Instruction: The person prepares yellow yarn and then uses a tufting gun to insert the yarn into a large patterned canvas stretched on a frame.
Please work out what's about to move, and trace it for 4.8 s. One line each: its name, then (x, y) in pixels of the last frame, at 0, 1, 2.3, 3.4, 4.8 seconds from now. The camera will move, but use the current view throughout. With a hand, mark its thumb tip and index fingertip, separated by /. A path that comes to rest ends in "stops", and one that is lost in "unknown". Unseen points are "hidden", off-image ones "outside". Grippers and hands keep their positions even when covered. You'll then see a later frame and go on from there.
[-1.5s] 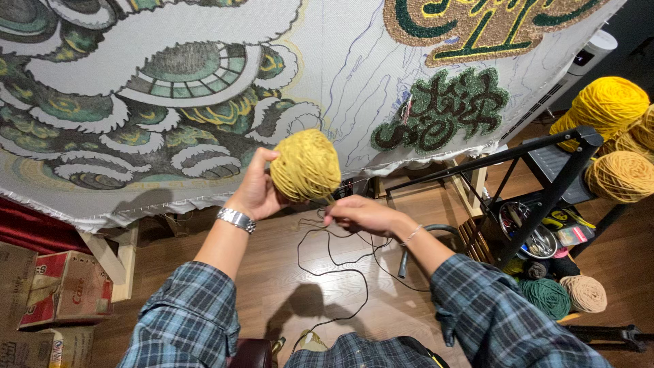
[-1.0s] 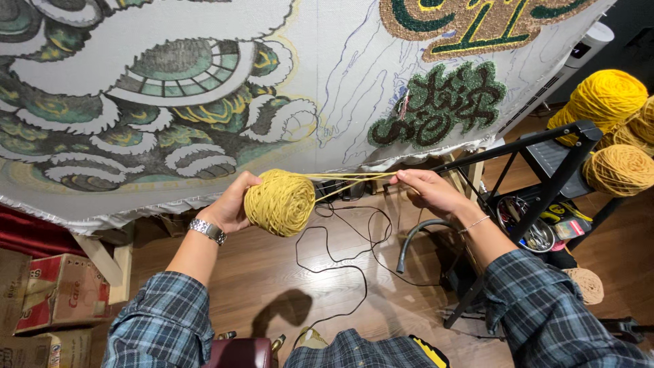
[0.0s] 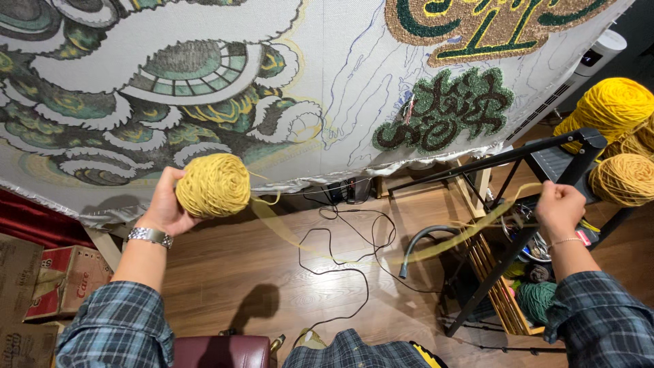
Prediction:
yellow yarn ball: (214, 185) (244, 180) (313, 152) (250, 165) (222, 225)
left hand: (185, 168)/(217, 168) (218, 149)/(261, 161) (293, 124)/(324, 143) (220, 145)/(252, 165) (142, 238)/(166, 221)
right hand: (544, 180)/(545, 188) (366, 205)/(360, 207) (345, 199)/(349, 180) (393, 194)/(394, 176) (227, 207)/(244, 211)

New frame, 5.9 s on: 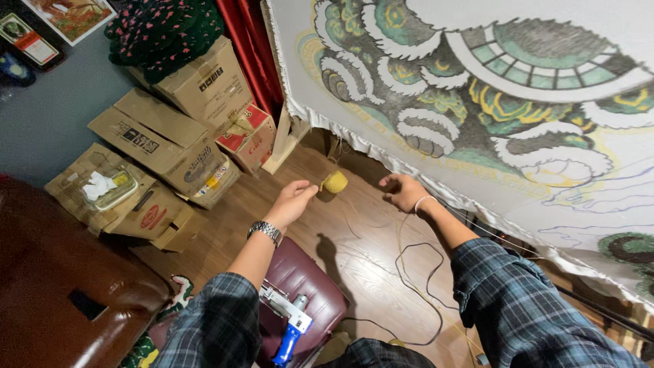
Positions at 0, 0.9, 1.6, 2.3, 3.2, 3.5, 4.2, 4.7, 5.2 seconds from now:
left hand: (314, 188)/(309, 183) (366, 222)/(361, 225) (304, 155)/(309, 158) (473, 126)/(470, 131) (347, 72)/(341, 57) (261, 97)/(256, 108) (188, 48)/(205, 86) (261, 82)/(252, 90) (464, 127)/(434, 147)
right hand: (384, 198)/(383, 186) (431, 210)/(423, 199) (554, 204)/(550, 199) (483, 120)/(478, 120) outside outside (414, 50)/(404, 46) (516, 135)/(500, 125) (439, 151)/(445, 160)

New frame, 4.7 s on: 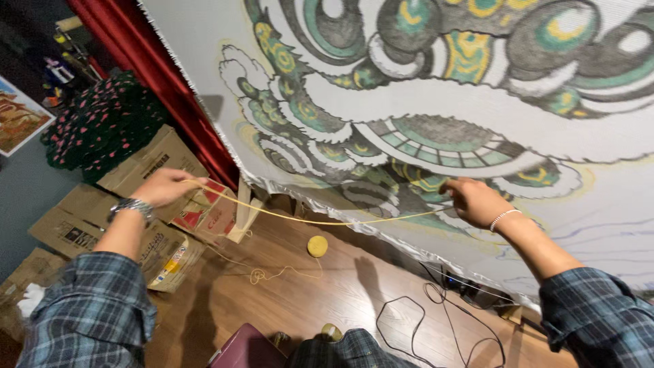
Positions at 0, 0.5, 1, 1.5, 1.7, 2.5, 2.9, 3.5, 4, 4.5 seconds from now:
left hand: (203, 182)/(198, 187) (397, 224)/(376, 239) (290, 304)/(286, 289) (284, 268)/(257, 278) (327, 269)/(311, 270) (319, 235)/(322, 231) (375, 214)/(380, 223) (361, 216)/(357, 212) (286, 253)/(292, 260) (231, 246)/(234, 241)
right hand: (461, 202)/(445, 193) (382, 242)/(392, 245) (578, 202)/(560, 206) (591, 216)/(576, 213) (452, 259)/(454, 229) (395, 293)/(398, 298) (368, 282)/(372, 269) (405, 248)/(405, 262) (491, 222)/(475, 227) (546, 193)/(533, 199)

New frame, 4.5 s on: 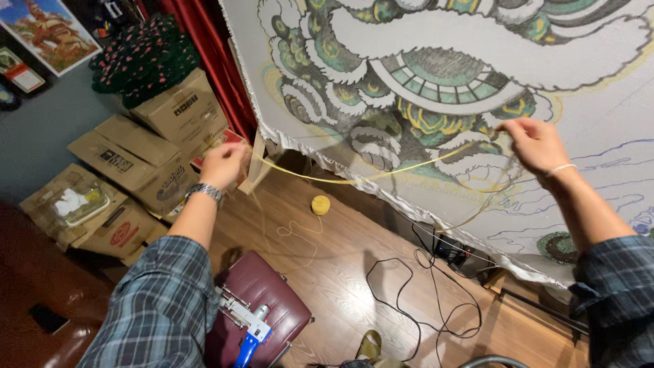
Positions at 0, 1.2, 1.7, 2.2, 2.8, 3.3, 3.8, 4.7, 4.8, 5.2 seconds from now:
tufting gun with blue handle: (247, 321) (247, 321) (247, 321) (247, 321) (267, 284) (322, 249) (348, 264) (392, 284) (402, 288) (407, 292)
left hand: (242, 151)/(244, 151) (262, 231)/(263, 231) (214, 313)/(207, 307) (216, 326)/(203, 317) (221, 288)/(220, 292) (263, 237)/(264, 235) (379, 222)/(369, 230) (431, 241)/(418, 245) (433, 233)/(432, 241) (432, 231)/(439, 236)
right hand: (510, 124)/(500, 132) (300, 216)/(301, 220) (291, 286)/(290, 290) (267, 347)/(275, 335) (299, 316)/(299, 290) (466, 214)/(475, 191) (526, 215)/(518, 204) (498, 235)/(487, 228) (498, 235)/(489, 229) (502, 236)/(495, 227)

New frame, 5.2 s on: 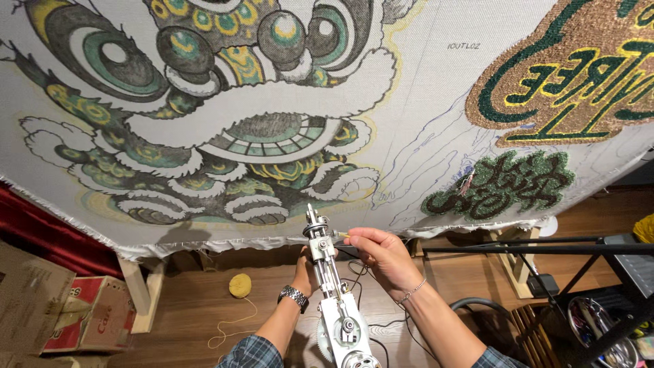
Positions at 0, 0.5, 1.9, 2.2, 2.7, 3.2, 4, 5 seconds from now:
tufting gun with blue handle: (338, 309) (338, 305) (350, 301) (359, 289) (397, 270) (407, 271) (416, 268) (394, 270)
left hand: (323, 251)/(331, 251) (317, 242)/(327, 245) (343, 234)/(351, 237) (378, 221)/(378, 203) (432, 207)/(433, 207) (429, 204)/(428, 209) (436, 207)/(431, 209) (416, 207)/(409, 214)
right hand: (356, 240)/(350, 234) (338, 233)/(335, 228) (356, 212)/(356, 210) (404, 197)/(400, 198) (436, 198)/(431, 199) (475, 141)/(478, 143) (431, 165)/(425, 165) (405, 166)/(397, 166)

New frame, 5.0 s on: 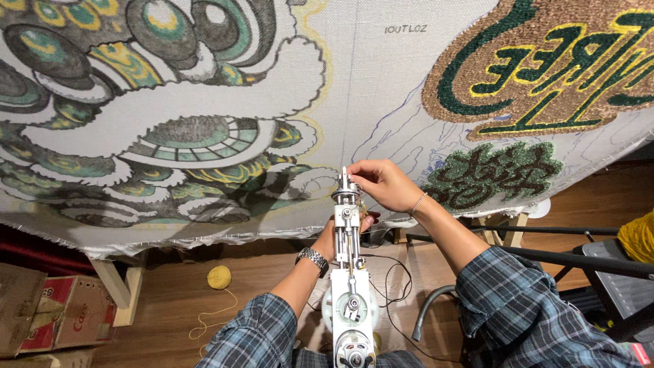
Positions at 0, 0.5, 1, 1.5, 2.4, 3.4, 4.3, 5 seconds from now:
tufting gun with blue handle: (350, 284) (340, 286) (327, 283) (325, 283) (324, 276) (329, 279) (325, 280) (328, 272)
wire yarn threader with pink tassel: hidden hidden (285, 207) (292, 190) (296, 183) (306, 177) hidden (378, 263)
left hand: (370, 220)/(364, 226) (355, 226)/(361, 216) (344, 220)/(348, 216) (331, 211)/(341, 210) (340, 216)/(342, 213) (343, 217)/(349, 213) (346, 215)/(351, 208) (346, 207)/(349, 207)
right hand: (351, 177)/(344, 176) (332, 183)/(331, 176) (337, 166)/(332, 163) (331, 174)/(325, 167) (332, 200)/(331, 187) (315, 178)/(310, 171) (389, 201)/(391, 201) (360, 208)/(355, 211)

